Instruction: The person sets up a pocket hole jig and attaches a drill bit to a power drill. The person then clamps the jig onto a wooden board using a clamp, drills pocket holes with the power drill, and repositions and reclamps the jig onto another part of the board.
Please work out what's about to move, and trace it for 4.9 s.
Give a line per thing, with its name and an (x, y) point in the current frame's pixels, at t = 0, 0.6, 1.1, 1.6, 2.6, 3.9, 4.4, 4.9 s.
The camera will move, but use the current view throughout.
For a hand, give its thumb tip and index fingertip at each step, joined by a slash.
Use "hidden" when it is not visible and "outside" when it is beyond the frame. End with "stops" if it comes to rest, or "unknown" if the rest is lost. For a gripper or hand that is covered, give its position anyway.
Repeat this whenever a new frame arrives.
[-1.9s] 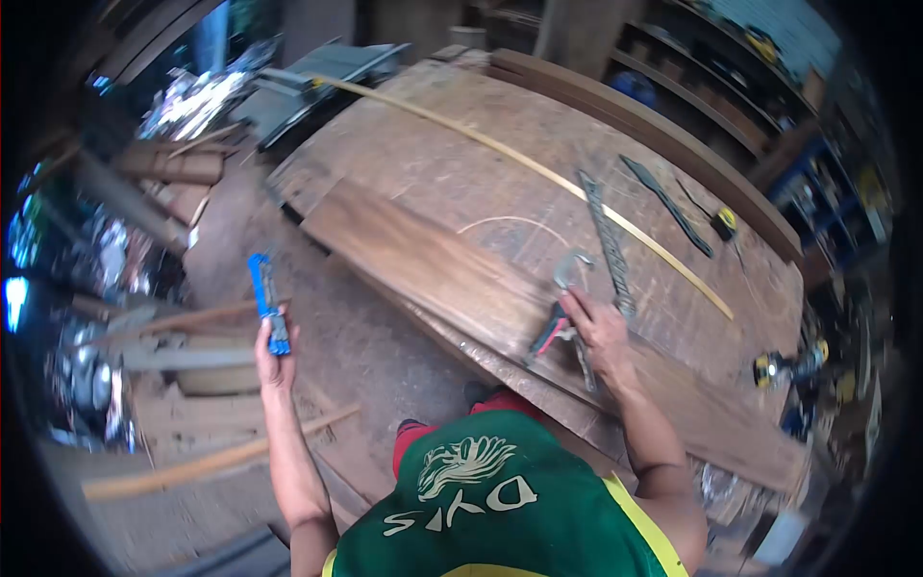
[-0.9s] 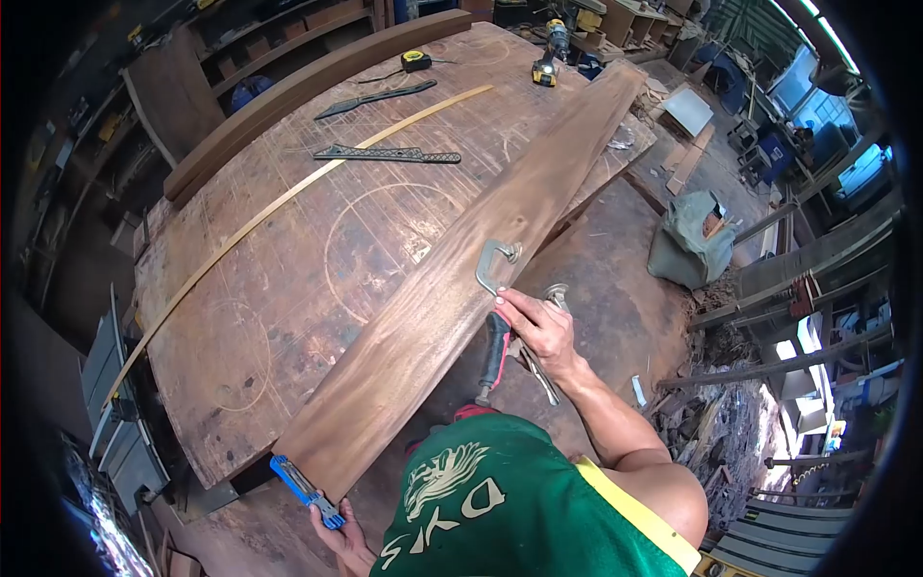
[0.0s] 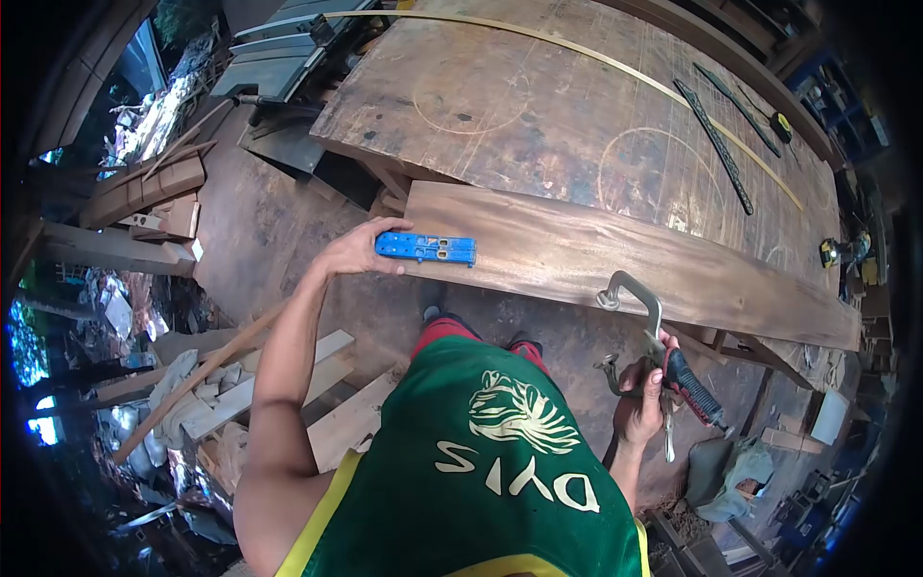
blue pocket hole jig: (425, 248) (410, 249) (363, 243) (357, 259) (411, 247) (413, 248) stops
locking C-clamp with red and black handle: (660, 353) (493, 333) (347, 325) (331, 361) (420, 311) (417, 296) stops
left hand: (402, 267)/(411, 232) (391, 263)/(398, 237) (334, 258)/(387, 200) (360, 293)/(347, 294) (390, 241)/(392, 243) (396, 244)/(400, 242) stops
right hand: (662, 372)/(671, 333) (468, 352)/(530, 321) (334, 332)/(354, 311) (377, 443)/(424, 403) (389, 352)/(407, 335) (390, 330)/(413, 319) stops

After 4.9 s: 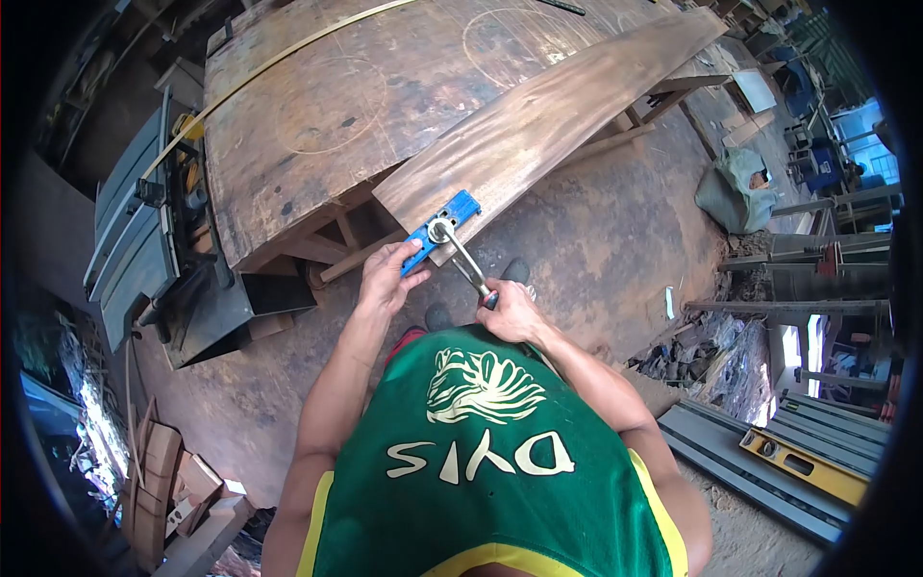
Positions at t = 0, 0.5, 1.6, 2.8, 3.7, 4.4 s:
blue pocket hole jig: (437, 232) (437, 232) (438, 232) (439, 232) (439, 232) (423, 214)
locking C-clamp with red and black handle: (470, 267) (462, 264) (466, 267) (468, 267) (467, 267) (431, 271)
long wide wooden board: (549, 115) (549, 115) (549, 115) (549, 115) (549, 115) (597, 79)
left hand: (416, 242)/(413, 246) (416, 242)/(411, 244) (416, 242)/(415, 243) (417, 242)/(413, 244) (415, 242)/(412, 243) (376, 214)/(384, 220)

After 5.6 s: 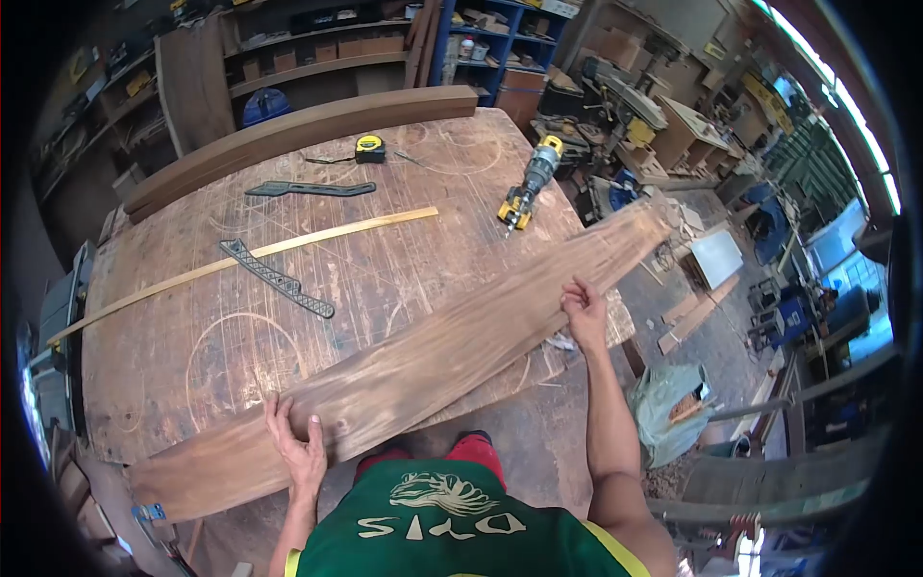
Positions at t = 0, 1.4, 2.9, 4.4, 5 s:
long wide wooden board: (425, 368) (229, 449) stops
yellow and black cordless drill: (531, 183) (411, 345) (254, 510) (243, 510) (235, 507)
left hand: (309, 421)/(288, 402) outside (125, 485)/(141, 486) (127, 490)/(138, 486) (129, 492)/(138, 487)
right hand: (563, 299)/(572, 278) (427, 458)/(375, 420) (225, 533)/(216, 514) (215, 539)/(211, 533) (210, 541)/(202, 530)

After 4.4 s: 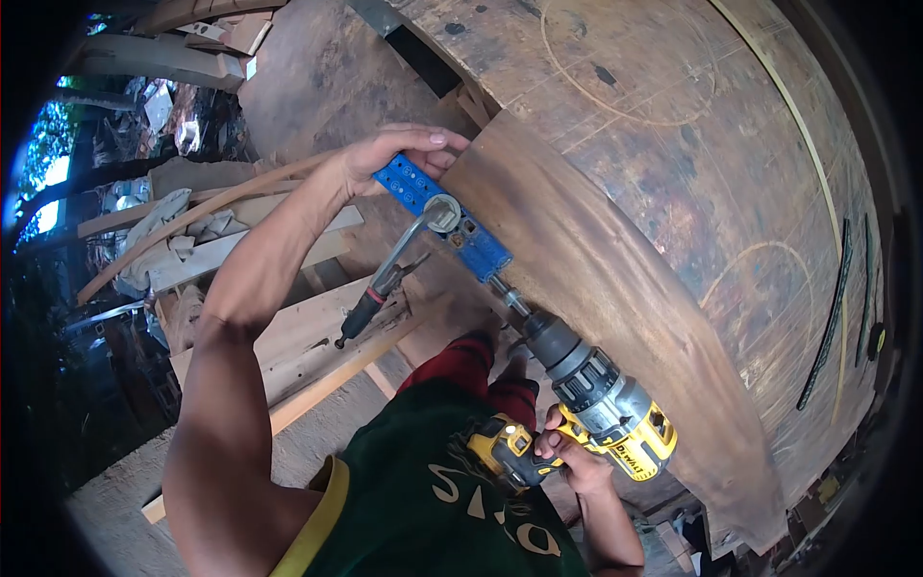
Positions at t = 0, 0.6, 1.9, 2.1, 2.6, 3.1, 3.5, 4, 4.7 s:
yellow and black cordless drill: (591, 404) (586, 392) (592, 398) (589, 393) (622, 435) (640, 450) (644, 443) (633, 426) (617, 405)
left hand: (441, 134)/(466, 147) (439, 141)/(461, 147) (445, 114)/(462, 152) (440, 118)/(462, 153) (452, 137)/(463, 134) (450, 121)/(466, 141) (441, 113)/(462, 144) (441, 106)/(468, 152) (453, 116)/(475, 163)
right hand: (552, 443)/(551, 423) (539, 437)/(547, 410) (550, 433)/(550, 406) (545, 427)/(545, 400) (583, 471)/(586, 436) (604, 481)/(598, 445) (604, 479)/(602, 442) (589, 458)/(591, 426) (571, 444)/(571, 420)

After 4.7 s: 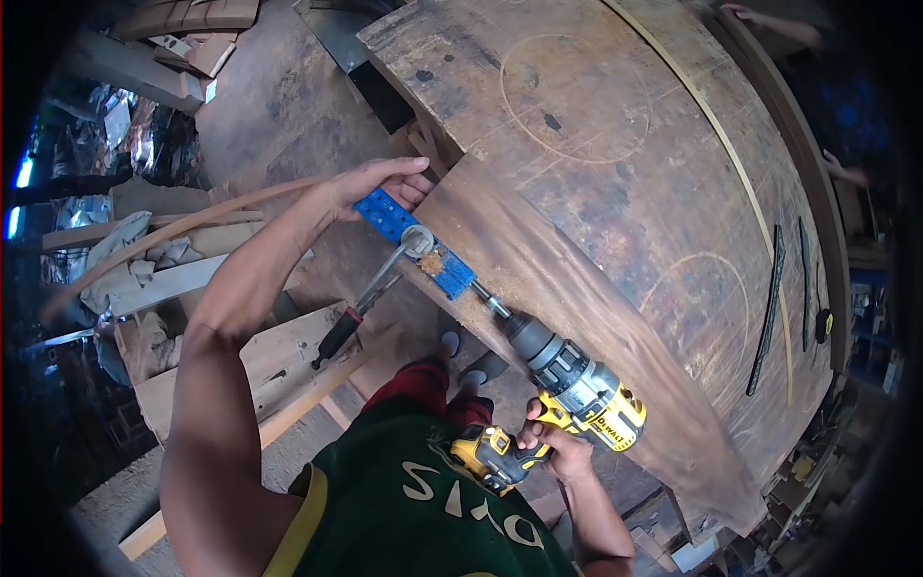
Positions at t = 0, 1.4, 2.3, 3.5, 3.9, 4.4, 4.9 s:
yellow and black cordless drill: (573, 394) (557, 377) (791, 375) (781, 303) stops
left hand: (424, 158)/(439, 199) (420, 179)/(411, 182) (322, 289)/(320, 277) (349, 351)/(334, 337) (348, 353)/(332, 337) (347, 352)/(329, 331) (345, 354)/(327, 331)
right hand: (536, 435)/(534, 413) (520, 416)/(515, 395) (772, 373)/(780, 362) (404, 398)/(412, 372) (334, 361)/(325, 350) stops

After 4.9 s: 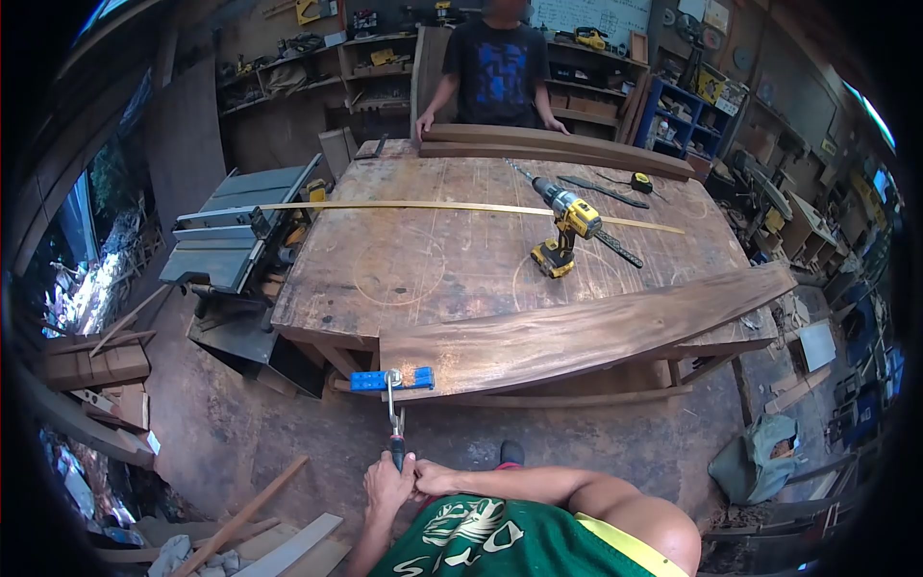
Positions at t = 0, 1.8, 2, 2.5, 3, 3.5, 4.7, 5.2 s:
blue pocket hole jig: (392, 379) (392, 379) (392, 379) (392, 379) (392, 379) (391, 379) (274, 347) (461, 360)
locking C-clamp with red and black handle: (395, 423) hidden (318, 398) (442, 395) (602, 397) (572, 443) (467, 469) (436, 474)
left hand: (410, 458)/(392, 464) (384, 409)/(372, 409) (353, 417)/(339, 416) (487, 449)/(469, 437) (534, 457)/(518, 432) (364, 371)/(362, 370) (272, 372)/(280, 370) (427, 351)/(432, 349)
right hand: (408, 485)/(402, 488) (582, 495)/(590, 493) (586, 495)/(596, 492) (552, 461)/(546, 422) (585, 449)/(569, 425) (566, 484)/(562, 467) (481, 500)/(486, 488) (428, 506)/(438, 500)

